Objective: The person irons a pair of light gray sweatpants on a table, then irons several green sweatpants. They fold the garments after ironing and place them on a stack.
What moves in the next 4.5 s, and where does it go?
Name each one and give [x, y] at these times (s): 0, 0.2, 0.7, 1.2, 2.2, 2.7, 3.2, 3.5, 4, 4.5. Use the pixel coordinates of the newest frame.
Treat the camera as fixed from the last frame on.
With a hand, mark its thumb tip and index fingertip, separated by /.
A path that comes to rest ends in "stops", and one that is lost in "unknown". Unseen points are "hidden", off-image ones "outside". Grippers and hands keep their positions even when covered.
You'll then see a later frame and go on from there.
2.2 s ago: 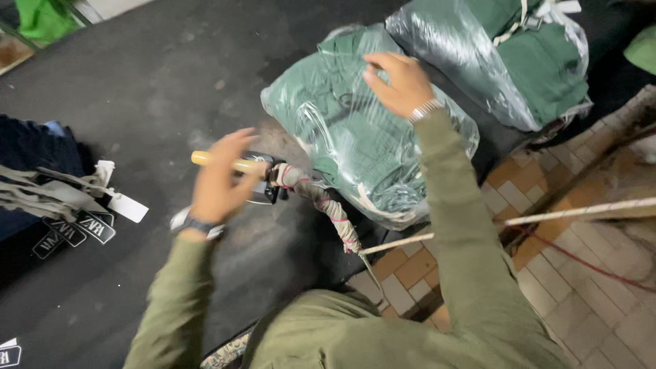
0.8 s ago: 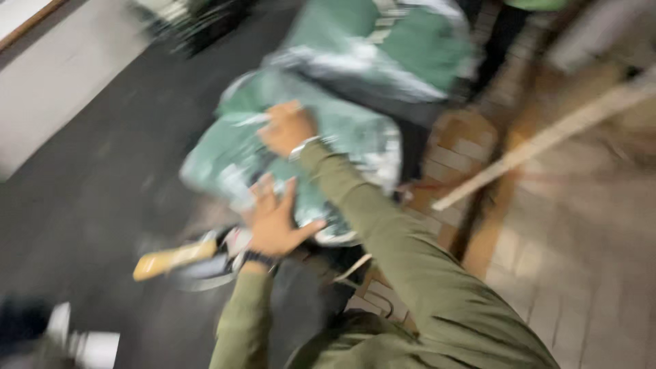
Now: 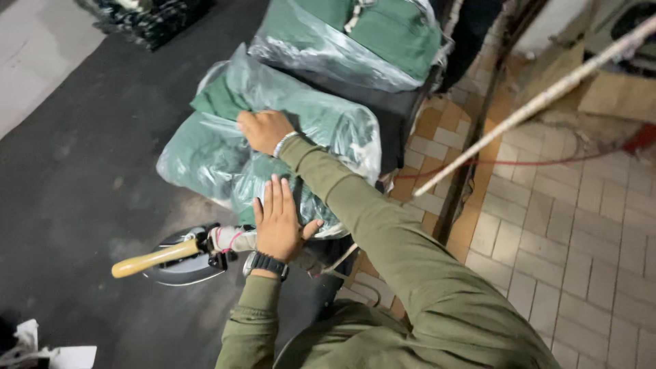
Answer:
clear plastic bag of green sweatpants: [272, 149] [271, 147] [266, 152] [271, 159] [280, 160] stops
green sweatpants: hidden hidden [291, 136] [291, 136] [219, 155] outside outside [335, 341] [362, 272] [308, 227]
left hand: [321, 220]/[281, 180] [319, 220]/[274, 186] [279, 224]/[265, 187] [304, 217]/[274, 185] [232, 331]/[239, 300] outside/[225, 366] outside outside [333, 319]/[326, 300] [262, 267]/[248, 239]
right hand: [237, 124]/[241, 120] [248, 161]/[250, 141] [277, 201]/[272, 172] [295, 247]/[298, 222] [281, 183]/[295, 172] outside [352, 199]/[338, 203] [342, 185]/[351, 189] [324, 143]/[334, 143] [360, 209]/[356, 197]

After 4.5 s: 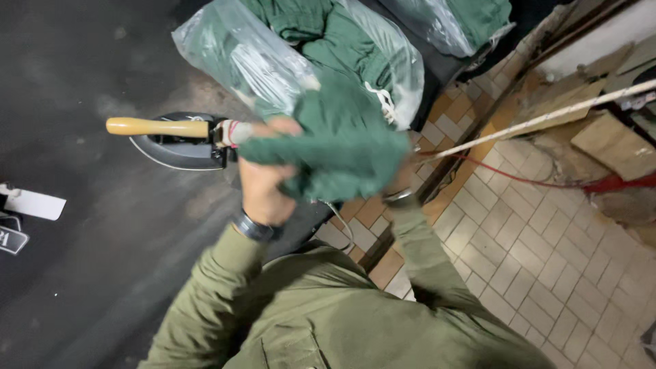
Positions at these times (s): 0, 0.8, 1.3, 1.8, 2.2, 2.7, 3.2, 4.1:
green sweatpants: [333, 149] outside [197, 272] [120, 297] [121, 287] [88, 304] [105, 287] [82, 314]
left hand: [289, 166]/[282, 134] outside [189, 290]/[180, 277] [152, 354]/[139, 349] [92, 364]/[102, 344] outside outside [107, 352]/[94, 353]
right hand: [379, 152]/[381, 139] [358, 167]/[360, 164] [238, 257]/[210, 234] [227, 207]/[226, 192] [150, 320]/[144, 299] [210, 223]/[207, 212] [225, 216]/[238, 198] [210, 224]/[218, 225]

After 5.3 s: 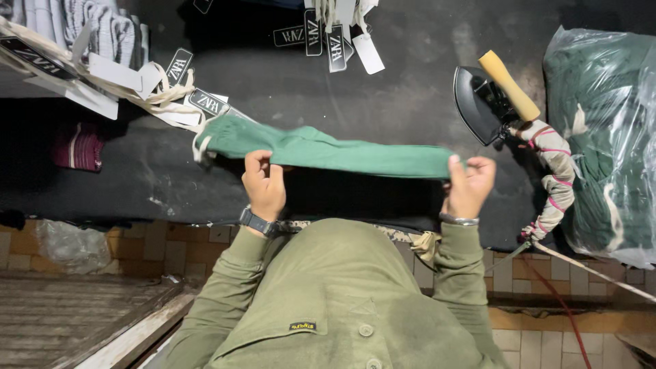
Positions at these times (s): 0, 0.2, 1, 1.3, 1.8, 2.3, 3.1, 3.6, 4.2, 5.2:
steam iron with wooden handle: [490, 100] [490, 100] [490, 100] [490, 100] [490, 95] [466, 104] [403, 106] [364, 105] [274, 95] [485, 114]
green sweatpants: [323, 152] [345, 170] [338, 115] [336, 115] [332, 113] [332, 113] [332, 115] [319, 114] [371, 106] [335, 118]
left hand: [277, 163]/[271, 155] [269, 146]/[269, 133] [322, 153]/[315, 152] [324, 155]/[320, 152] [325, 155]/[323, 150] [327, 153]/[322, 153] [251, 114]/[238, 107] [244, 116]/[231, 109] [240, 114]/[233, 109] [237, 83]/[228, 70]
right hand: [451, 160]/[463, 164] [451, 139]/[459, 141] [451, 135]/[458, 131] [406, 129]/[419, 106] [493, 93]/[524, 70] [491, 105]/[497, 92] [418, 111]/[427, 104] [384, 101]/[390, 94] [286, 100]/[294, 89] [512, 113]/[522, 109]

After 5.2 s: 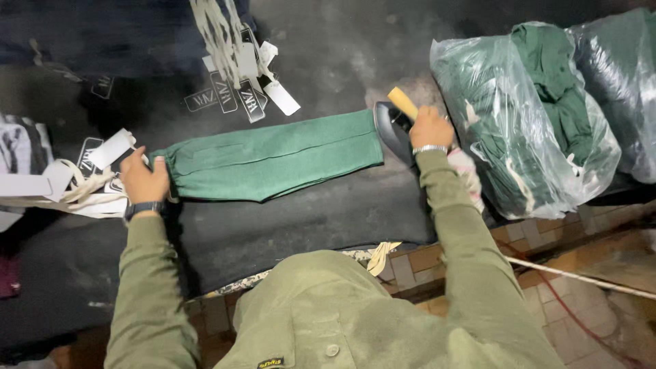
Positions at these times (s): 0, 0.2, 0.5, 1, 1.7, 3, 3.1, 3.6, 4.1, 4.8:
steam iron with wooden handle: [398, 123] [403, 101] [409, 111] [409, 111] [409, 111] [378, 125] [345, 138] [290, 121] [219, 163] [275, 130]
green sweatpants: [269, 160] [273, 156] [254, 157] [269, 153] [268, 154] [264, 155] [264, 155] [264, 155] [304, 131] [269, 158]
left hand: [159, 154]/[146, 144] [176, 156]/[165, 140] [136, 169]/[136, 154] [166, 209]/[162, 193] [195, 196]/[188, 189] [234, 174]/[231, 171] [232, 172]/[230, 170] [232, 185]/[231, 178] [171, 199]/[164, 198] [144, 207]/[144, 213]
right hand: [419, 117]/[425, 112] [396, 107]/[400, 92] [361, 120]/[361, 113] [381, 156]/[378, 149] [359, 141]/[362, 128] [388, 124]/[394, 110] [362, 137]/[366, 124] [304, 123]/[309, 111] [237, 165]/[236, 149] [285, 140]/[290, 123]

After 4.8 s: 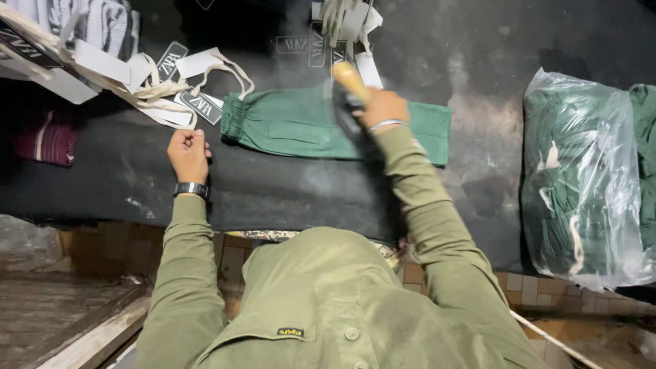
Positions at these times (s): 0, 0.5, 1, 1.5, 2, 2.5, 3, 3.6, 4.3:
steam iron with wooden handle: [353, 100] [474, 135] [494, 133] stops
green sweatpants: [318, 125] [318, 125] [327, 120] [290, 116] [294, 122] [288, 122] [286, 121] [290, 122] [297, 121]
left hand: [202, 128]/[199, 134] [275, 136]/[272, 134] [364, 177]/[365, 147] [325, 125]/[321, 101] [325, 129]/[318, 105] [340, 124]/[330, 114] [320, 122]/[318, 103] [337, 125]/[339, 108] [311, 128]/[309, 119]
right hand: [356, 114]/[368, 99] [486, 135]/[502, 133] [428, 141]/[445, 142] [350, 161]/[367, 137] [366, 166]/[376, 138] [349, 140]/[368, 112] [335, 149]/[353, 119] [370, 161]/[379, 131] [340, 138]/[358, 109]

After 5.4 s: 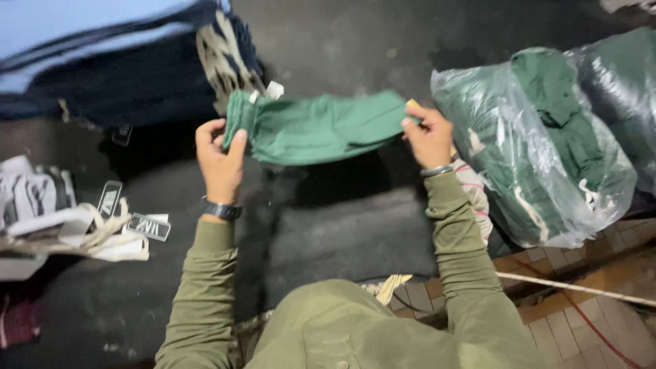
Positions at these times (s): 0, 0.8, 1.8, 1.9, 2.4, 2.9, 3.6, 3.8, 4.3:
green sweatpants: [320, 128] [352, 87] stops
green sweatpants: hidden hidden [574, 145] [606, 139] [285, 254] [281, 248] [284, 248] [294, 209] [320, 239]
green sweatpants: hidden hidden hidden hidden [406, 215] [415, 212] [510, 176] [557, 158] [557, 158]
left hand: [242, 135]/[223, 124] [277, 215]/[272, 204] [271, 232]/[269, 225] [271, 229]/[269, 223] [236, 223]/[255, 209] [257, 244]/[249, 221] [263, 242]/[254, 223] [280, 234]/[269, 213] [315, 262]/[295, 228]
right hand: [404, 123]/[406, 112] [593, 176]/[599, 169] [583, 149]/[596, 152] [622, 151]/[631, 158] [328, 275]/[332, 261] [373, 232]/[369, 215] [635, 143]/[638, 144] [381, 202]/[373, 200] [340, 234]/[332, 213]

